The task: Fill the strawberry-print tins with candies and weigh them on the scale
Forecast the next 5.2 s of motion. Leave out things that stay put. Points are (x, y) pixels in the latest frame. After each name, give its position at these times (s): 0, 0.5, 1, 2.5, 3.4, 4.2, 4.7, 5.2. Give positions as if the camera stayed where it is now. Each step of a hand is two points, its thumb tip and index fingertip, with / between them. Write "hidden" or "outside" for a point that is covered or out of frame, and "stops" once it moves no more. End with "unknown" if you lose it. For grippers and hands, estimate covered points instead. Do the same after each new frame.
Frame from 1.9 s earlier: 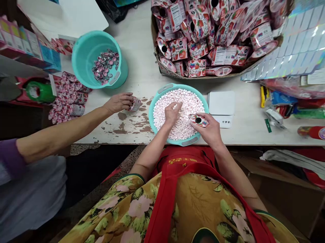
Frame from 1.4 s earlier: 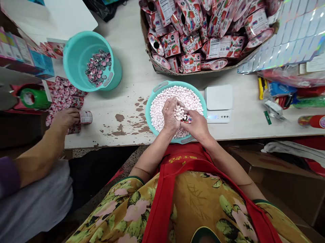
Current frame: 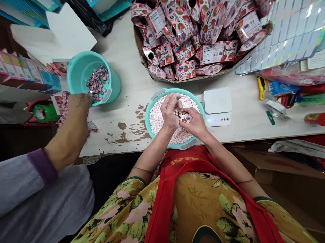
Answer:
strawberry-print candy tin: (185, 117) (211, 110) (218, 102) (218, 102) (218, 102) (218, 102) (218, 102) (209, 94)
strawberry-print candy tin: (185, 70) (185, 70) (188, 70) (185, 124) (182, 119) (189, 123) (229, 132) (224, 102)
left hand: (176, 93)/(181, 99) (178, 99)/(177, 103) (191, 63)/(182, 65) (165, 106)/(166, 110) (169, 95)/(172, 108) (164, 93)/(168, 104) (213, 101)/(210, 106) (211, 99)/(209, 101)
right hand: (179, 121)/(179, 113) (205, 113)/(208, 103) (227, 102)/(234, 95) (179, 130)/(179, 121) (176, 123)/(178, 117) (186, 129)/(188, 120) (227, 135)/(231, 128) (225, 105)/(229, 98)

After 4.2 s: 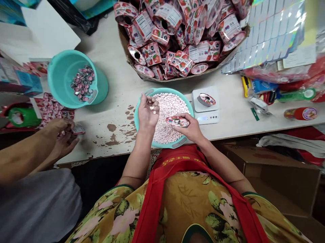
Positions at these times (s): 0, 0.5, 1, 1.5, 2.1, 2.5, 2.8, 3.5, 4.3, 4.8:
strawberry-print candy tin: (207, 100) (207, 100) (197, 93) (199, 133) (201, 134) (222, 127) (229, 129) (236, 135) (220, 121) (209, 100)
strawberry-print candy tin: (178, 122) (217, 129) (212, 100) (211, 100) (211, 100) (211, 100) (211, 100) (211, 100) (147, 107) (118, 110)
left hand: (150, 92)/(155, 103) (199, 99)/(197, 104) (198, 97)/(196, 99) (195, 112)/(196, 122) (190, 110)/(189, 115) (209, 98)/(211, 101) (212, 96)/(215, 98) (205, 92)/(206, 92) unknown
right hand: (173, 127)/(176, 118) (214, 131)/(217, 124) (212, 103)/(216, 96) (197, 135)/(199, 130) (198, 140)/(201, 129) (218, 132)/(222, 125) (225, 132)/(227, 126) (230, 138)/(235, 133) (215, 125)/(221, 119) (206, 104)/(211, 99)

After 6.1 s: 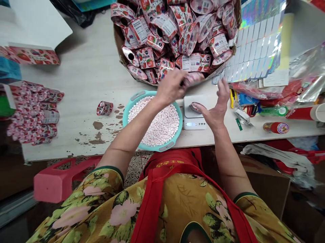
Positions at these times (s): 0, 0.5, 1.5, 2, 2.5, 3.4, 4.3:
strawberry-print candy tin: (197, 107) (195, 97) (102, 107) stops
strawberry-print candy tin: (193, 79) (221, 119) (168, 126) (160, 121) (150, 119) (149, 109) (155, 116)
left hand: (187, 88)/(189, 77) (189, 100)/(192, 98) (148, 116)/(142, 111) (141, 111)/(143, 118) (126, 106)/(132, 113) (123, 87)/(133, 99) (130, 97)/(143, 108)
right hand: (197, 103)/(210, 86) (217, 120)/(226, 113) (165, 128)/(171, 118) (155, 129)/(158, 117) (147, 126)/(146, 118) (145, 117)/(146, 110) (149, 122)/(149, 115)

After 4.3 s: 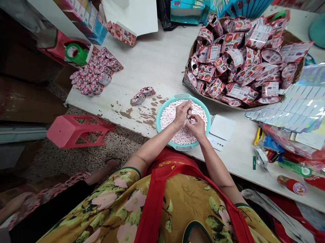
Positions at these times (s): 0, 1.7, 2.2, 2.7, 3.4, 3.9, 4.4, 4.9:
strawberry-print candy tin: (192, 119) (226, 128) stops
strawberry-print candy tin: hidden (226, 88) (192, 121) (190, 118) (189, 118) (190, 117) (188, 118) (239, 137)
left hand: (192, 98)/(191, 109) (182, 106)/(182, 109) (190, 100)/(188, 107) (186, 97)/(184, 106) (188, 95)/(186, 102) (192, 93)/(190, 101) (192, 95)/(191, 103) (213, 117)/(211, 117)
right hand: (186, 122)/(187, 116) (220, 92)/(226, 87) (186, 122)/(189, 116) (184, 119)/(187, 114) (184, 119)/(187, 114) (185, 118)/(188, 112) (184, 120)/(187, 114) (232, 136)/(241, 133)

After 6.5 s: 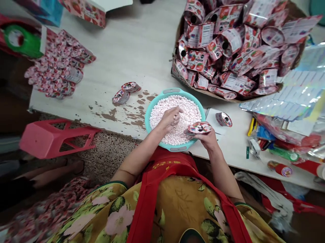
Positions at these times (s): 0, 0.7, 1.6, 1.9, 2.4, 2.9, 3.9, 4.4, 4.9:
strawberry-print candy tin: (199, 128) (245, 154) (244, 158) (244, 158) (244, 160) (243, 158) (242, 154) (223, 121) (221, 121)
strawberry-print candy tin: (223, 119) (223, 119) (223, 119) (223, 119) (223, 119) (223, 119) (226, 123) (142, 88) (126, 97)
left hand: (182, 105)/(182, 113) (222, 123)/(217, 123) (227, 115)/(228, 116) (223, 116)/(222, 116) (227, 123)/(228, 119) (235, 117)/(234, 116) (226, 124)/(225, 123) (152, 93)/(143, 94) (144, 96)/(146, 99)
right hand: (196, 136)/(199, 125) (241, 156)/(247, 152) (241, 160)/(245, 155) (240, 159)/(244, 155) (241, 161)/(245, 156) (240, 160)/(244, 155) (239, 156)/(243, 151) (218, 124)/(227, 121) (220, 93)/(229, 88)

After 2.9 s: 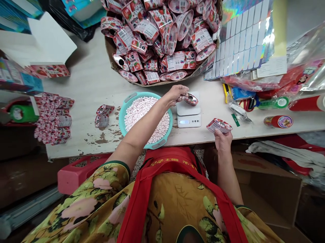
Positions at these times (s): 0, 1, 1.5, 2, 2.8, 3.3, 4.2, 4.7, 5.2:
strawberry-print candy tin: (219, 126) (216, 123) (187, 100) (185, 101) stops
strawberry-print candy tin: (190, 100) (193, 100) (98, 106) (102, 119) stops
strawberry-print candy tin: (180, 61) (180, 61) (180, 61) (180, 61) (179, 61) (191, 61) (149, 119) (148, 115) (148, 111)
left hand: (189, 91)/(188, 91) (190, 102)/(190, 101) (103, 106)/(102, 110) (108, 111)/(114, 113) (152, 110)/(148, 110) (127, 107)/(134, 108) (122, 104)/(127, 109) (119, 98)/(123, 101) (120, 92)/(127, 102)
right hand: (215, 129)/(221, 123) (212, 126)/(219, 119) (183, 105)/(192, 98) (164, 77)/(171, 68) (164, 77)/(176, 75) (175, 81)/(180, 64) (141, 125)/(140, 117) (139, 120)/(138, 113) (139, 116)/(140, 110)

